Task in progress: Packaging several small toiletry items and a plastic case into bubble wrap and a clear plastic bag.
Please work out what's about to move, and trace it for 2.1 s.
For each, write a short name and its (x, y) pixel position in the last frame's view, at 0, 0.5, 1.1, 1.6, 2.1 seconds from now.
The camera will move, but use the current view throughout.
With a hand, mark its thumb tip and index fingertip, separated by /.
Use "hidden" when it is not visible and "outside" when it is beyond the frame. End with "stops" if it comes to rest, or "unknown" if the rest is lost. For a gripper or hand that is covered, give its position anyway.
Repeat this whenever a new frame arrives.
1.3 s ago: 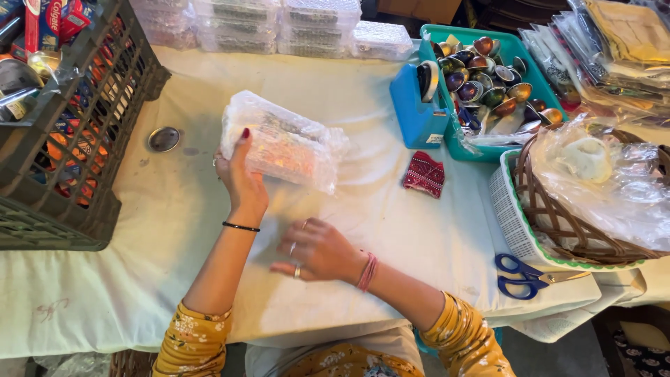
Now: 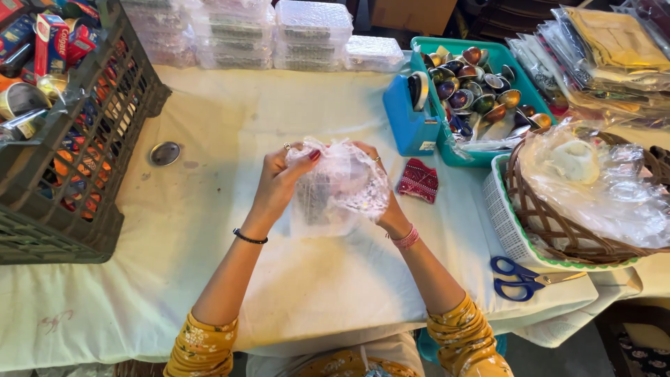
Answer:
left hand: (313, 159)/(319, 155) (332, 152)/(336, 156) (350, 179)/(316, 121) (329, 162)/(330, 157) (335, 162)/(331, 155)
right hand: (337, 193)/(348, 148) (351, 172)/(349, 156) (348, 146)/(353, 151) (359, 160)/(364, 144) (355, 158)/(369, 151)

